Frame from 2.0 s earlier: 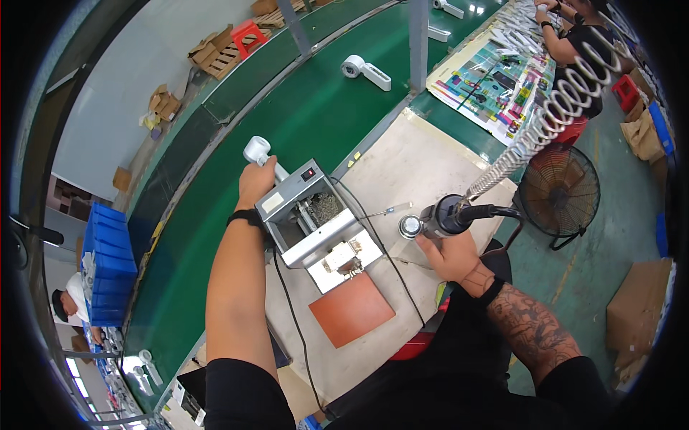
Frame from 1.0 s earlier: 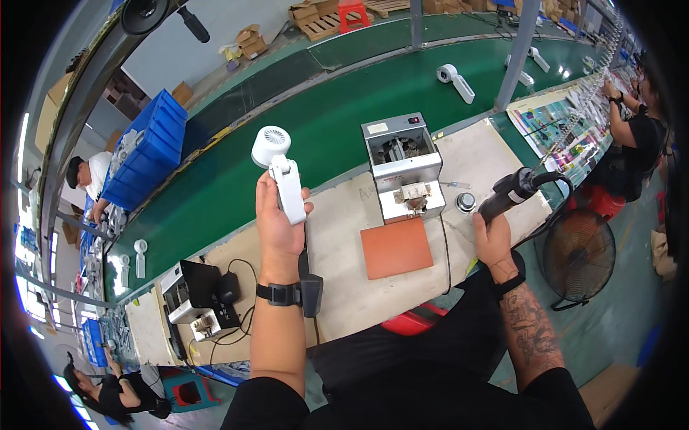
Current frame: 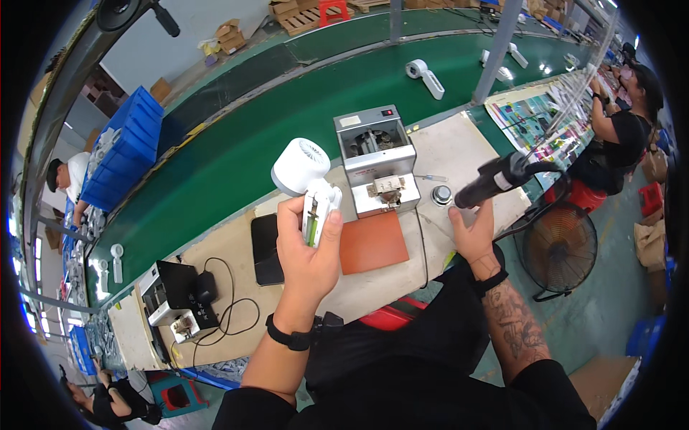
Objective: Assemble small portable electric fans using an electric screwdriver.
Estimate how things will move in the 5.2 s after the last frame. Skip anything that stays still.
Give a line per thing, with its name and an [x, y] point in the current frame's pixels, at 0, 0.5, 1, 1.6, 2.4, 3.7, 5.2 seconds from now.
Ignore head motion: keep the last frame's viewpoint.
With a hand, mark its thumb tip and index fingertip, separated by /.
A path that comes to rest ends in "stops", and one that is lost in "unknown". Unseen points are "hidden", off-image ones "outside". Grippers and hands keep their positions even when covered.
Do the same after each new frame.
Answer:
white handheld fan: [312, 190] [377, 211] [393, 245] [355, 230] [392, 232] stops
black electric screwdriver: [490, 181] [427, 167] [427, 167] [427, 167] [495, 170] [427, 166] [440, 176]
left hand: [337, 214]/[321, 207] [399, 247]/[374, 223] [388, 286]/[377, 259] [326, 242]/[365, 235] [385, 249]/[383, 234] [395, 240]/[391, 230] [386, 234]/[385, 231]
right hand: [458, 210]/[472, 196] [401, 255]/[412, 208] [400, 245]/[403, 179] [430, 235]/[422, 194] [452, 180]/[455, 125] [430, 167]/[405, 152] [448, 175]/[418, 162]

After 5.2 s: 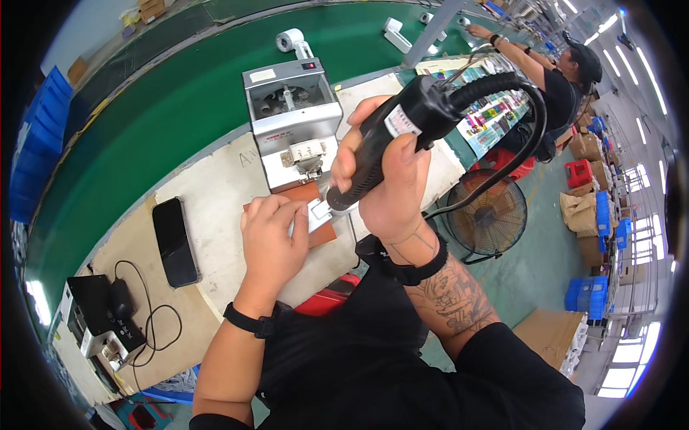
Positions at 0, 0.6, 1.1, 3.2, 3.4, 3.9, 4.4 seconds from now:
white handheld fan: [320, 212] [314, 212] [316, 208] hidden hidden [260, 276] [260, 276]
black electric screwdriver: [392, 138] [393, 165] [450, 212] [433, 176] [426, 179] [403, 205] [408, 187]
left hand: [308, 213]/[307, 209] [310, 214]/[309, 210] [323, 243]/[313, 223] [233, 315]/[230, 318] [238, 319]/[233, 321] [237, 326]/[233, 331] [224, 335]/[224, 339]
right hand: [417, 135]/[358, 119] [379, 191]/[353, 156] [379, 190]/[411, 140] [373, 196]/[379, 180] [365, 201]/[371, 200] [358, 202]/[367, 189] [358, 200]/[366, 185]

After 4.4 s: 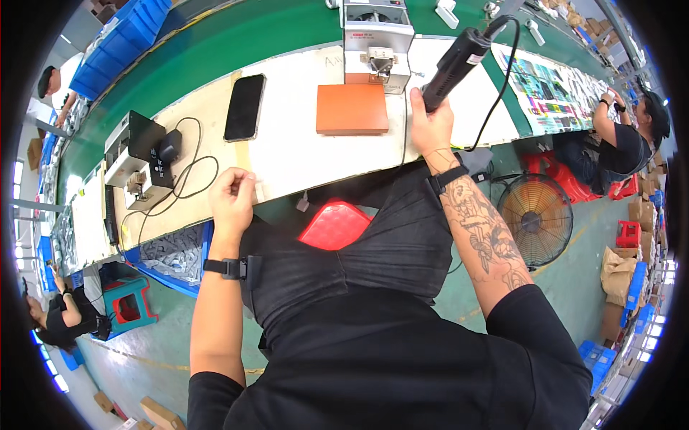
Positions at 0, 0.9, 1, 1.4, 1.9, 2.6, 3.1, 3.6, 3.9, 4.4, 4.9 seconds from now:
black electric screwdriver: [453, 69] [441, 83] [442, 84] [448, 72] [457, 66] [417, 60] [395, 34] stops
left hand: [254, 178]/[252, 183] [229, 182]/[225, 190] [228, 184]/[224, 192] [224, 190]/[221, 196] [206, 190]/[205, 200] [208, 182]/[206, 190] [191, 208]/[190, 211] [231, 328]/[229, 328] [231, 335]/[233, 336] [226, 324]/[229, 324] [233, 332]/[236, 332]
right hand: [415, 94]/[426, 93] [413, 92]/[423, 95] [412, 91]/[423, 93] [414, 90]/[424, 93] [414, 90]/[423, 94] [425, 100]/[420, 102] [347, 169]/[353, 160] [268, 254]/[275, 254] [285, 237]/[292, 239] [308, 223]/[316, 224] [306, 220]/[314, 219]

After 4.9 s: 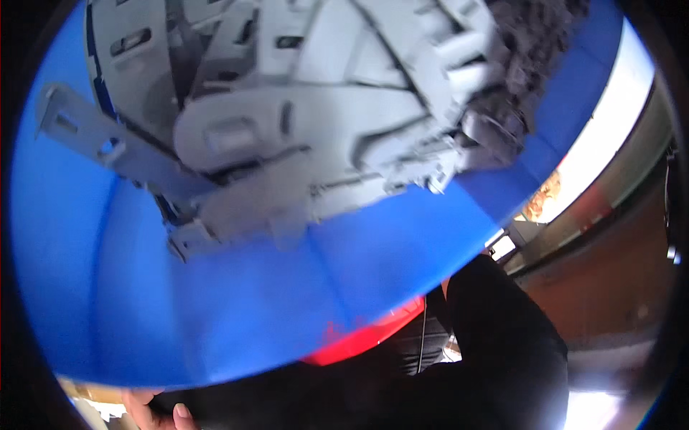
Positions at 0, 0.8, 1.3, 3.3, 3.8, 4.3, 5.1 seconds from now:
white handheld fan: hidden hidden hidden [596, 295] [610, 277] stops
left hand: [185, 407]/[163, 385] [200, 418]/[167, 395] [179, 410]/[158, 391] [419, 342]/[410, 317] [390, 330]/[401, 300] [411, 342]/[407, 322] [485, 355]/[486, 351]
right hand: [359, 178]/[358, 183] [350, 172]/[351, 174] [349, 171]/[352, 170] [576, 353]/[588, 336] [531, 379]/[541, 370] [478, 376]/[478, 373] [499, 397]/[504, 386]

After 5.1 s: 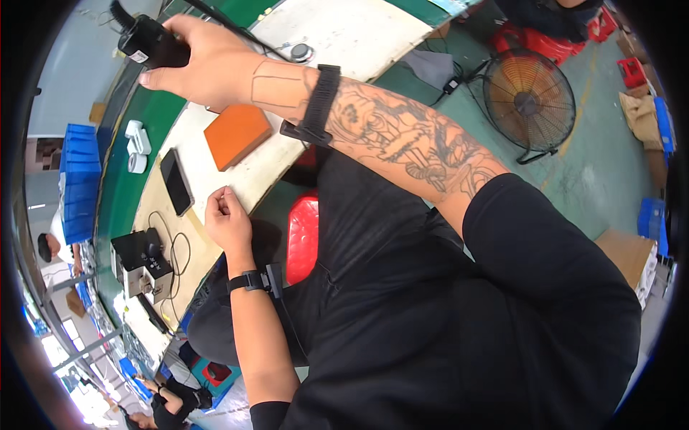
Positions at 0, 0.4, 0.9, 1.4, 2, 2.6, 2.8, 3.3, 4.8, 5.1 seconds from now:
black electric screwdriver: [154, 45] [177, 26] [213, 70] [221, 66] outside outside outside [224, 26] outside [232, 33]
white handheld fan: [138, 135] [138, 135] [138, 135] [138, 135] [124, 146] [135, 119] [200, 142] [229, 115] [207, 101] [189, 111]
left hand: [230, 191]/[230, 192] [229, 197]/[230, 199] [227, 205]/[227, 207] [218, 203]/[219, 203] [131, 149]/[126, 155] [139, 131]/[140, 130] [187, 154]/[189, 140] [224, 137]/[214, 125] [189, 114]/[201, 107] [172, 132]/[182, 123]
right hand: [147, 96]/[165, 42] [160, 85]/[179, 34] [163, 102]/[172, 73] [176, 107]/[182, 76] outside outside [213, 3]/outside [165, 58]/[196, 37] outside [183, 73]/[193, 51]

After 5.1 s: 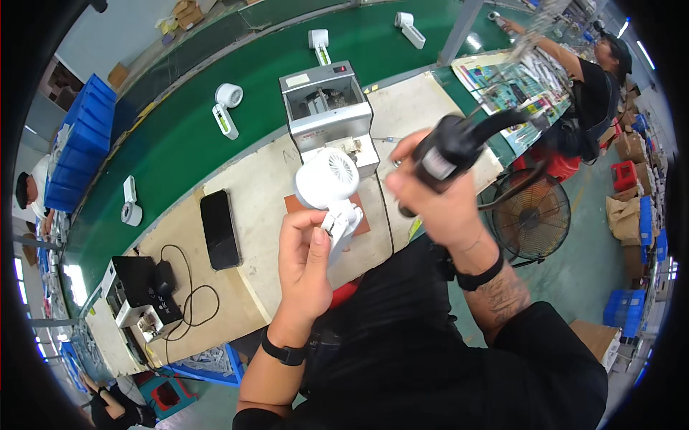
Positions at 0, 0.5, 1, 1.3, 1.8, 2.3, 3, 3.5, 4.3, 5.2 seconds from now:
black electric screwdriver: [439, 161] [432, 192] [431, 203] [508, 149] [375, 97] [386, 108] [380, 140] [377, 112] [347, 106] [403, 172]
white handheld fan: [336, 204] [397, 260] [399, 197] [357, 123] [312, 124] [304, 133] [308, 130] [282, 177] [270, 143] [330, 189]
left hand: [321, 228]/[329, 219] [344, 226]/[344, 210] [374, 249]/[359, 223] [354, 228]/[354, 216] [351, 213]/[350, 198] [356, 217]/[345, 196] [356, 216]/[346, 195] [352, 220]/[341, 200] [355, 223]/[341, 194] [359, 226]/[348, 203]
right hand: [391, 185]/[400, 156] [369, 224]/[374, 188] [387, 240]/[389, 207] [543, 178]/[470, 113] [391, 117]/[353, 90] [412, 116]/[359, 103] [387, 162]/[357, 135] [393, 137]/[351, 100] [349, 114]/[345, 100] [414, 203]/[376, 159]

